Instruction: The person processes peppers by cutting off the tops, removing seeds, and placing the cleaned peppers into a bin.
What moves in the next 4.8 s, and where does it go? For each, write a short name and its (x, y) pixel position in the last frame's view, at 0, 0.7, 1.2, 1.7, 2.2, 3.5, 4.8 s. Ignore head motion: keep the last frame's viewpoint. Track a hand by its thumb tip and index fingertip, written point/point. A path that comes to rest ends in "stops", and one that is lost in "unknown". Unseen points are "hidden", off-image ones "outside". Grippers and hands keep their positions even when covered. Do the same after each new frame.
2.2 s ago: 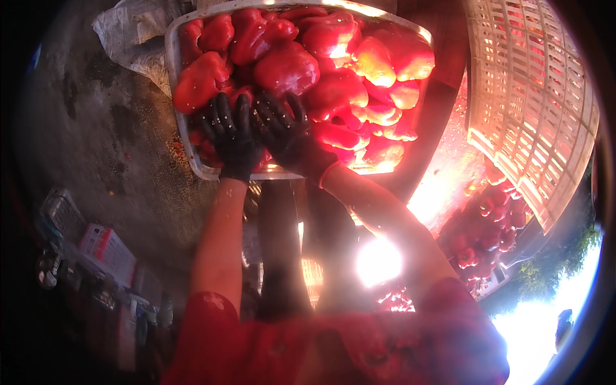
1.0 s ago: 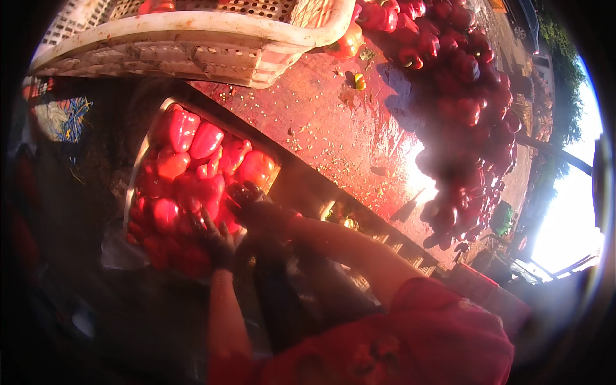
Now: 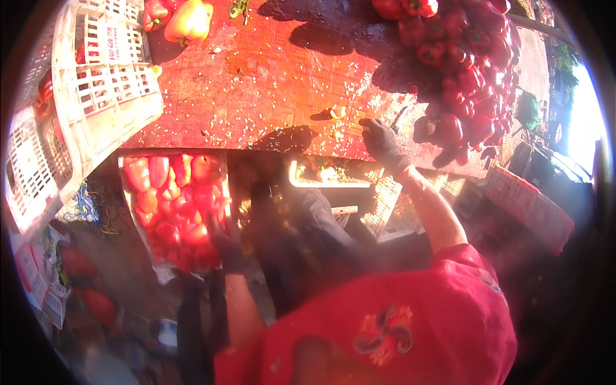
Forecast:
white plastic crate: (82, 116) (82, 116) (82, 116) (45, 98) (53, 93) (61, 97) (95, 108)
left hand: (228, 216)/(218, 208) (198, 214)/(191, 204) (50, 246)/(49, 218) (60, 189)/(58, 179) (73, 194)/(53, 182) (51, 201)/(55, 188) (46, 184)/(48, 170)
right hand: (362, 131)/(359, 121) (337, 160)/(347, 157) (299, 105)/(309, 95) unknown

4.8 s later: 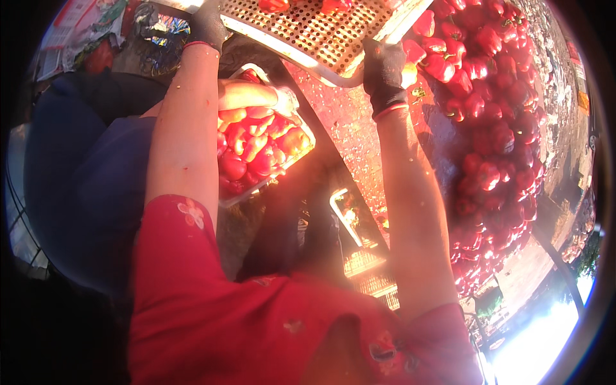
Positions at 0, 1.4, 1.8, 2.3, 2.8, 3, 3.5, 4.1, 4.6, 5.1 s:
white plastic crate: (313, 29) (223, 58) (213, 128) (227, 144) (246, 133) (262, 129) stops
blocky red bell pepper: hidden (421, 21) (421, 21) (421, 21) (421, 21) (421, 21) (404, 32) (384, 46) (385, 43) hidden
left hand: outside (208, 140)/(205, 137) (214, 201)/(219, 194) (231, 199)/(238, 193) (259, 158)/(260, 157) (280, 76)/(273, 65) (320, 19)/(314, 2) (314, 19)/(306, 4) (306, 19)/(301, 6) (318, 15)/(311, 1)
right hand: (366, 47)/(364, 45) (324, 101)/(329, 67) (256, 139)/(253, 119) (269, 135)/(265, 121) (317, 109)/(323, 93) (371, 56)/(383, 43) outside (421, 52)/(424, 46) (413, 94)/(428, 79) (411, 113)/(421, 106)

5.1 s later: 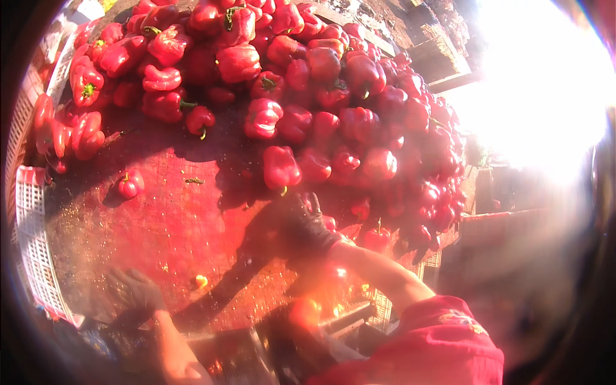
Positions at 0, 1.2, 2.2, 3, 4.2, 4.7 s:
right hand: (272, 231)/(269, 212) (269, 165)/(270, 148) (318, 133)/(320, 116) (238, 68)/(249, 58) (167, 90)/(156, 67) (156, 72)/(154, 48)

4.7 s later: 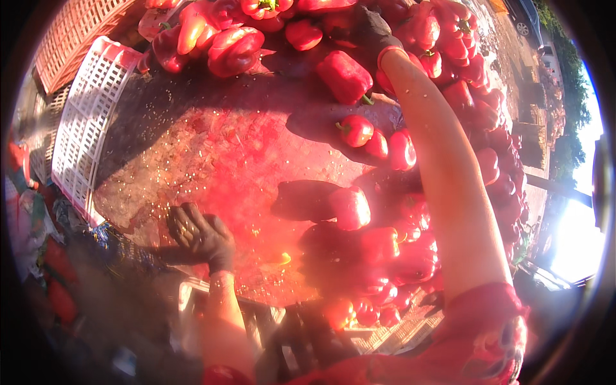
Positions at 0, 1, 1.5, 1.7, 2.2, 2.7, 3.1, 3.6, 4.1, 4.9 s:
yellow bell pepper: (338, 313) (338, 313) (338, 313) (339, 311) (359, 296) (357, 294) (356, 297) (355, 296) (355, 301) (355, 301)
large orange-red bell pepper: hidden (421, 209) (441, 312) (422, 327) (406, 326) (409, 318) (403, 314) (409, 320) (394, 318) (401, 308)
left hand: (212, 216)/(189, 202) (289, 217)/(271, 198) (338, 303)/(323, 283) (341, 319)/(337, 300) (365, 294)/(353, 272) (363, 290)/(345, 267) (359, 288)/(345, 268) (358, 284)/(336, 263) (372, 303)/(359, 294) (364, 375)/(366, 366)
right hand: (344, 37)/(350, 12) (411, 214)/(432, 179) (437, 317)/(450, 304) (422, 331)/(424, 323) (411, 326)/(409, 318) (409, 315)/(406, 309) (402, 314)/(404, 305) (411, 319)/(409, 309) (376, 325)/(401, 309) (365, 375)/(374, 364)

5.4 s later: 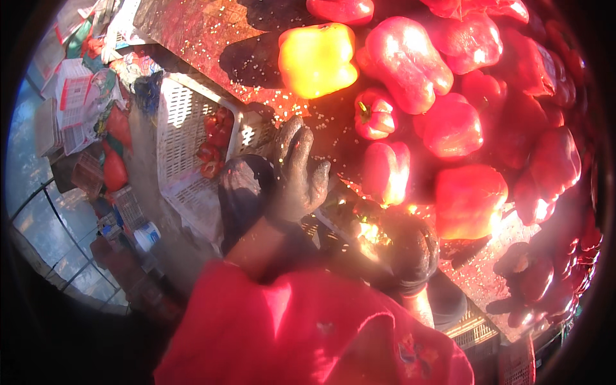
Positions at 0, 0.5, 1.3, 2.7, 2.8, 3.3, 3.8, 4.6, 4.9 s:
curved knife: (493, 234) (493, 234) (493, 234) (444, 298) (412, 292) (433, 290) (423, 264) (447, 261) (447, 281)
red bell pepper with stem: (386, 171) (386, 171) hidden (393, 191) (388, 196) (386, 217) (366, 224) (385, 220) (207, 177)
left hand: (317, 161)/(306, 130) (209, 174)/(181, 164) (216, 158)/(211, 148) (385, 213)/(393, 175) (388, 225)/(394, 183) (376, 236)/(387, 206) (348, 225)/(379, 232) (379, 225)/(383, 228) (186, 183)/(187, 166)
right hand: (408, 238)/(412, 225) (426, 256)/(434, 252) (373, 146)/(398, 116) (422, 286)/(423, 275) (392, 282)/(398, 272) (381, 271)/(412, 254) (389, 251)/(402, 242) (405, 234)/(418, 240) (412, 264)/(425, 260)

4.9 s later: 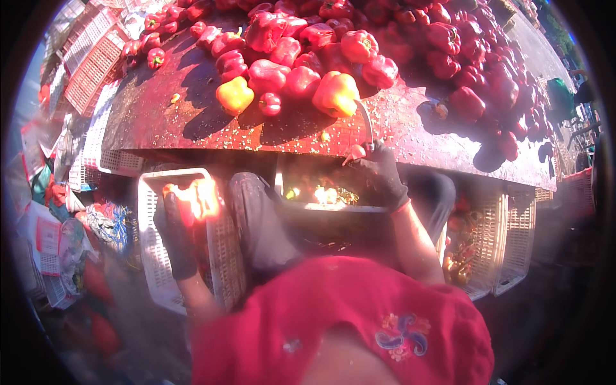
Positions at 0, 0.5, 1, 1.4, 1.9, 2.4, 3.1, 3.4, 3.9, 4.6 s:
curved knife: (369, 127) (369, 130) (370, 134) (359, 147) (336, 172) (363, 152) (360, 154) (346, 161) (331, 151) (312, 130)
yellow bell pepper: (235, 95) (235, 95) (235, 95) (235, 95) (235, 95) (235, 95) (235, 95) (235, 95) (268, 133) (272, 131)
small red bell pepper: (270, 104) (254, 110) (338, 156) (332, 163) (329, 159) (335, 179) (177, 218) hidden hidden hidden
left hand: (179, 193)/(178, 187) (278, 109)/(264, 100) (333, 172)/(316, 134) (332, 168)/(322, 142) (326, 154)/(322, 147) (333, 167)/(332, 166) (167, 206)/(150, 202) (242, 119)/(222, 89) (275, 131)/(254, 120) (267, 126)/(259, 115)
right hand: (354, 157)/(361, 151) (353, 157)/(363, 157) (349, 163)/(340, 147) (337, 181)/(341, 159) (328, 187)/(333, 178) (348, 178)/(347, 185) (347, 179)/(350, 173) (343, 188)/(354, 186) (325, 174)/(327, 175) (305, 162)/(310, 155)

